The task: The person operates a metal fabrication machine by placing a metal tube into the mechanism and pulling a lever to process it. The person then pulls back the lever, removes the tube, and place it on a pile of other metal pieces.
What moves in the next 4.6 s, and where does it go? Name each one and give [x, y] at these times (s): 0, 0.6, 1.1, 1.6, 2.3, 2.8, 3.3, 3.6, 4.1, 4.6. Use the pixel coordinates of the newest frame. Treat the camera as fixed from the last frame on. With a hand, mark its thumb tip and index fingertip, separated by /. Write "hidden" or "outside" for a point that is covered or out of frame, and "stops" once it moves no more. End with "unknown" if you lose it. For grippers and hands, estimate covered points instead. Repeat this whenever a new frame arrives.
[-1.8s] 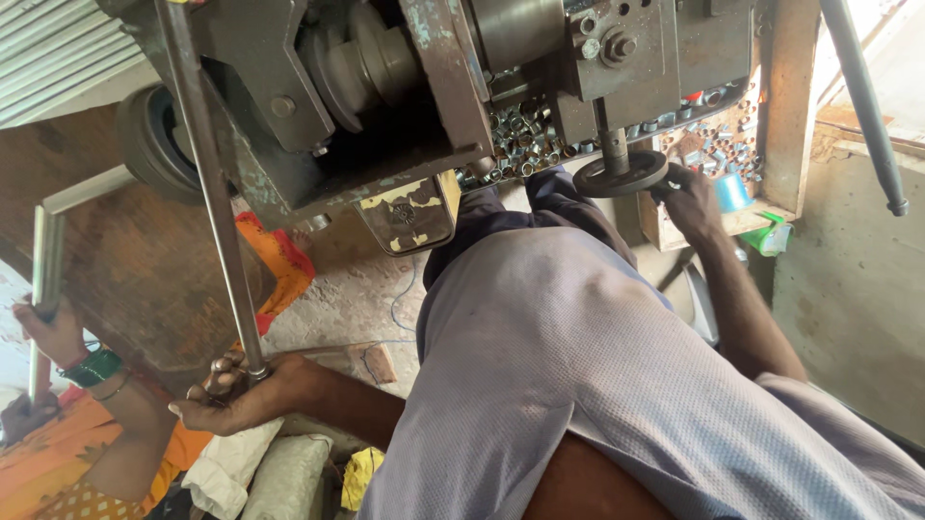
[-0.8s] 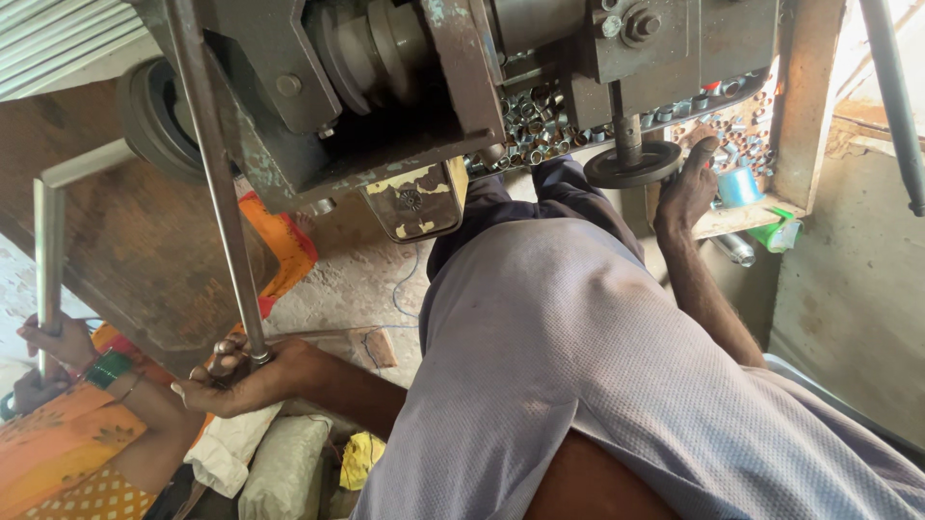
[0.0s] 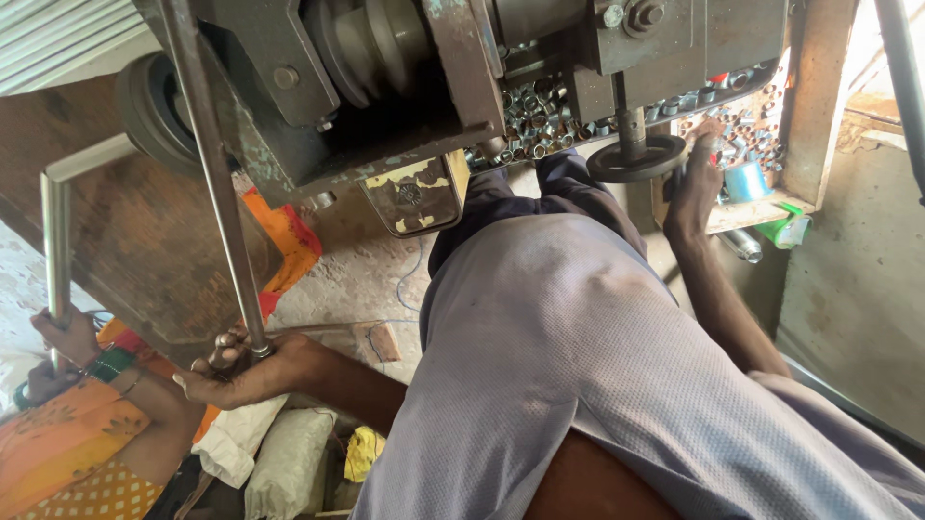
left hand: [180, 382]/[207, 366] [183, 383]/[179, 359] [171, 383]/[199, 362] [165, 388]/[198, 374] [168, 387]/[196, 370] [168, 383]/[187, 362] [187, 379]/[213, 361] [164, 379]/[180, 358] [167, 382]/[187, 364] [174, 382]/[187, 360]
right hand: [701, 141]/[664, 175] [607, 198]/[597, 204] [590, 187]/[592, 191] [620, 182]/[607, 189] [712, 138]/[650, 161] [609, 169]/[606, 174] [611, 169]/[598, 162] [608, 197]/[603, 197] [676, 158]/[637, 171] [710, 132]/[658, 167]

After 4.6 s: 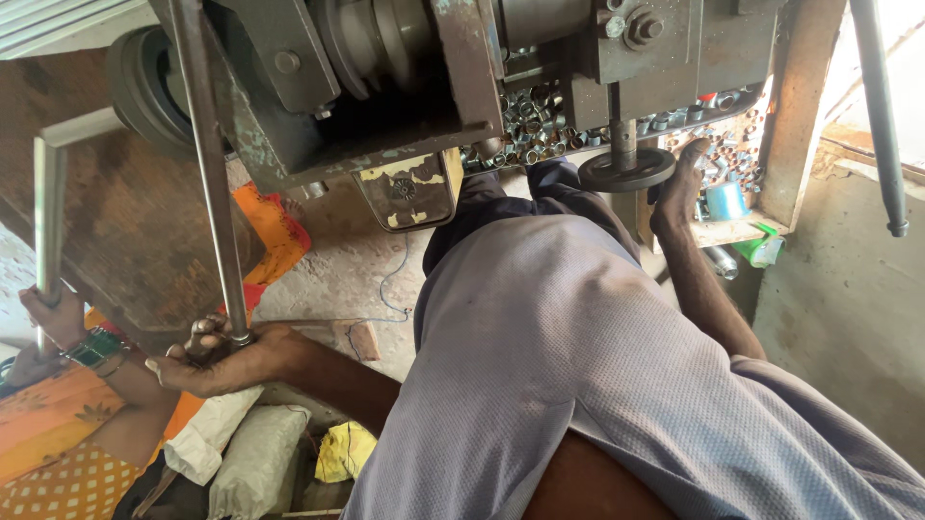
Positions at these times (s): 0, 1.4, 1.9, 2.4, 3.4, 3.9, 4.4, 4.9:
left hand: [158, 368]/[174, 346] [148, 363]/[175, 346] [150, 364]/[167, 344] [159, 363]/[164, 341] [164, 372]/[196, 355] [155, 369]/[167, 347] [158, 367]/[173, 346] [161, 366]/[187, 349]
right hand: [707, 143]/[654, 175] [647, 181]/[640, 169] [707, 146]/[649, 167] [714, 139]/[663, 176] [603, 175]/[590, 168] [597, 187]/[592, 178] [712, 145]/[651, 161] [649, 174]/[629, 185]

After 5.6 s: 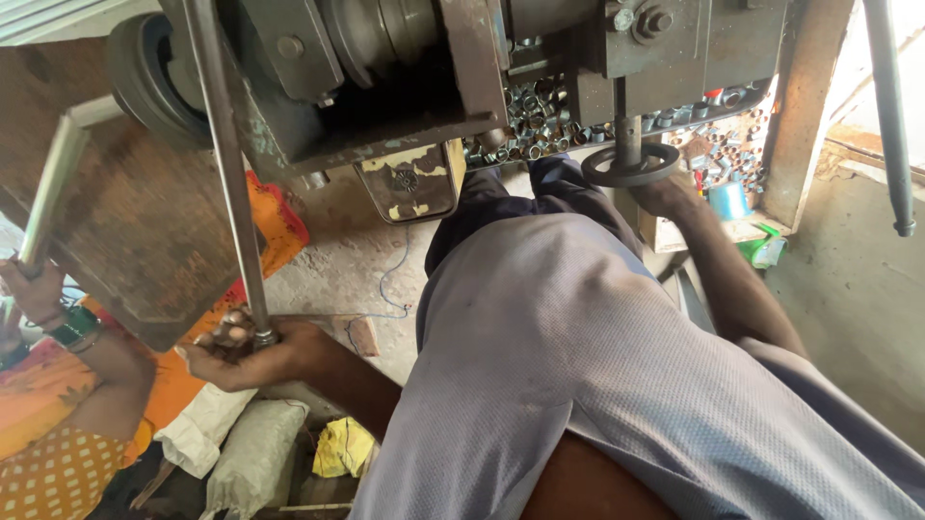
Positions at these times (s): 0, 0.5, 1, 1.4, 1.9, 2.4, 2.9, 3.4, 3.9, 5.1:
left hand: [180, 357]/[209, 340] [157, 358]/[175, 340] [159, 357]/[178, 338] [161, 356]/[180, 340] [163, 352]/[184, 339] [176, 354]/[201, 338] [188, 353]/[214, 333] [166, 355]/[191, 335] [166, 357]/[184, 340] [164, 346]/[195, 336]
right hand: [598, 181]/[595, 169] [638, 177]/[628, 169] [714, 141]/[654, 156] [715, 136]/[656, 157] [630, 168]/[620, 178] [603, 171]/[608, 161] [616, 196]/[606, 206] [591, 192]/[589, 194] [640, 177]/[618, 187] [599, 174]/[596, 181]

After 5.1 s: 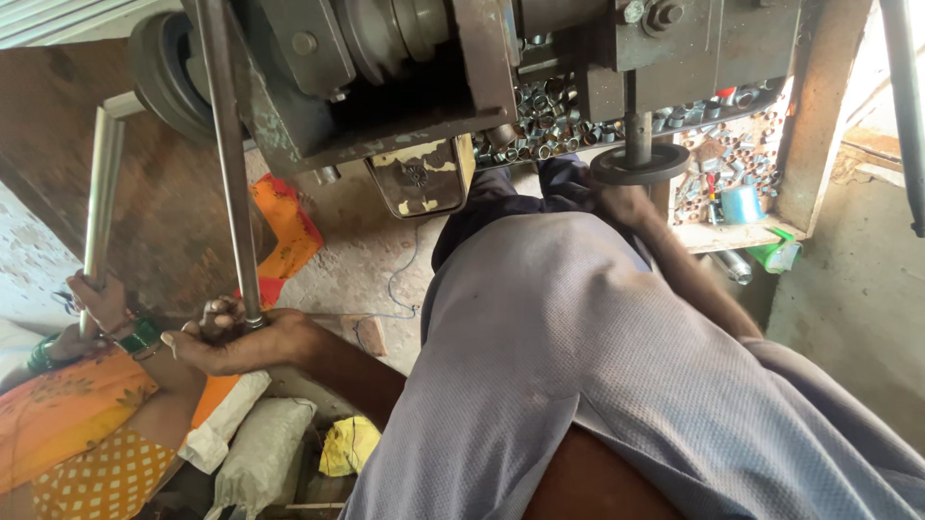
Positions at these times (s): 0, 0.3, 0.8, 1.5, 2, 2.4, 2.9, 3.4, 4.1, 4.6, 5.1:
left hand: [174, 343]/[204, 333] [165, 344]/[199, 330] [186, 353]/[217, 335] [193, 335]/[205, 327] [175, 351]/[203, 338] stops
right hand: [606, 172]/[603, 179] [623, 201]/[614, 204] [592, 184]/[595, 188] [597, 188]/[598, 201] [618, 190]/[615, 191] [729, 138]/[668, 159] [720, 145]/[660, 164] [658, 196]/[641, 204] [580, 186]/[589, 202] [611, 190]/[609, 180] [735, 137]/[671, 153]

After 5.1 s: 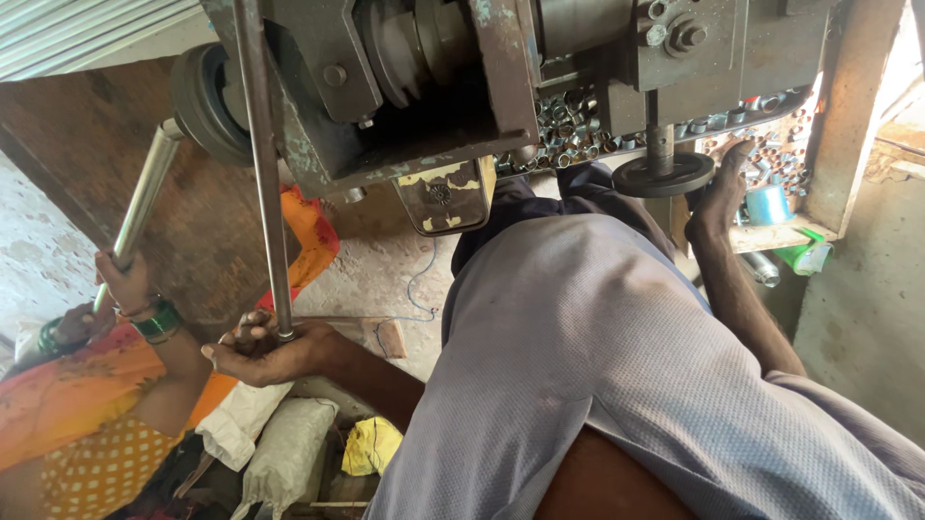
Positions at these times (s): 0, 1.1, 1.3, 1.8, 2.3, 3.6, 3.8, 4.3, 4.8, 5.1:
long steel lever: [266, 165] [263, 170] [280, 176] [262, 166] [265, 163] [268, 164] [265, 168] [288, 170] [265, 168] [267, 167]
left hand: [205, 355]/[232, 341] [227, 355]/[199, 343] [264, 339]/[254, 339] [202, 357]/[222, 335] [210, 357]/[229, 339] [212, 355]/[228, 335] [210, 358]/[226, 333] [249, 349]/[262, 329] [203, 358]/[227, 337] [204, 358]/[228, 338]
right hand: [753, 148]/[688, 163] [644, 215]/[632, 216] [634, 190]/[631, 193] [652, 203]/[643, 212] [728, 161]/[676, 174] [618, 184]/[624, 184] [687, 183]/[674, 195] [633, 181]/[630, 180] [663, 183]/[656, 182] [699, 173]/[661, 187]

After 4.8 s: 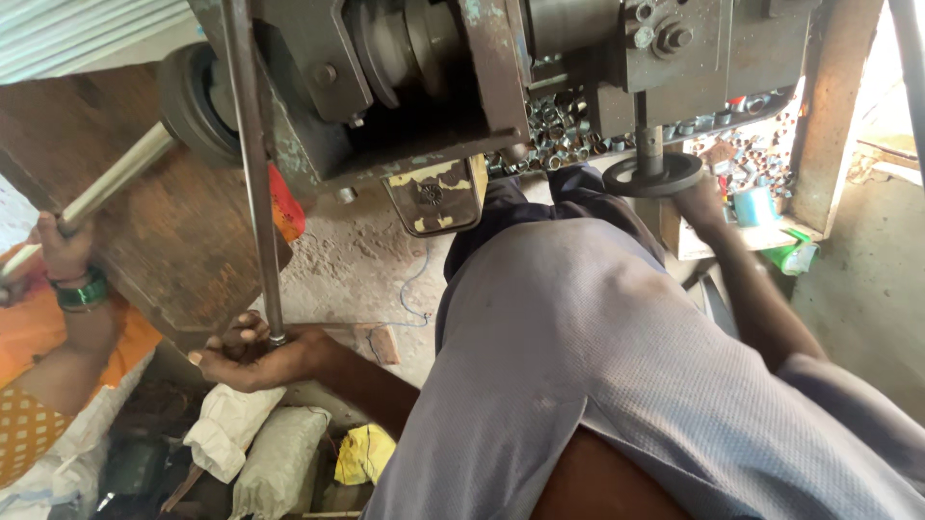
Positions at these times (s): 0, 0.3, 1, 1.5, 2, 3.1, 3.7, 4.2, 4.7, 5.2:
left hand: [194, 361]/[218, 339] [194, 361]/[219, 339] [200, 362]/[221, 338] [196, 358]/[218, 337] [251, 335]/[230, 346] [197, 364]/[215, 339] [206, 360]/[217, 334] [198, 360]/[219, 339] [202, 359]/[215, 333] [222, 358]/[235, 329]
right hand: [655, 181]/[648, 180] [690, 170]/[653, 185] [743, 146]/[678, 166] [610, 178]/[614, 187] [625, 184]/[622, 177] [674, 191]/[665, 189] [745, 148]/[682, 159] [736, 142]/[673, 158] [618, 180]/[618, 187] [630, 181]/[613, 184]

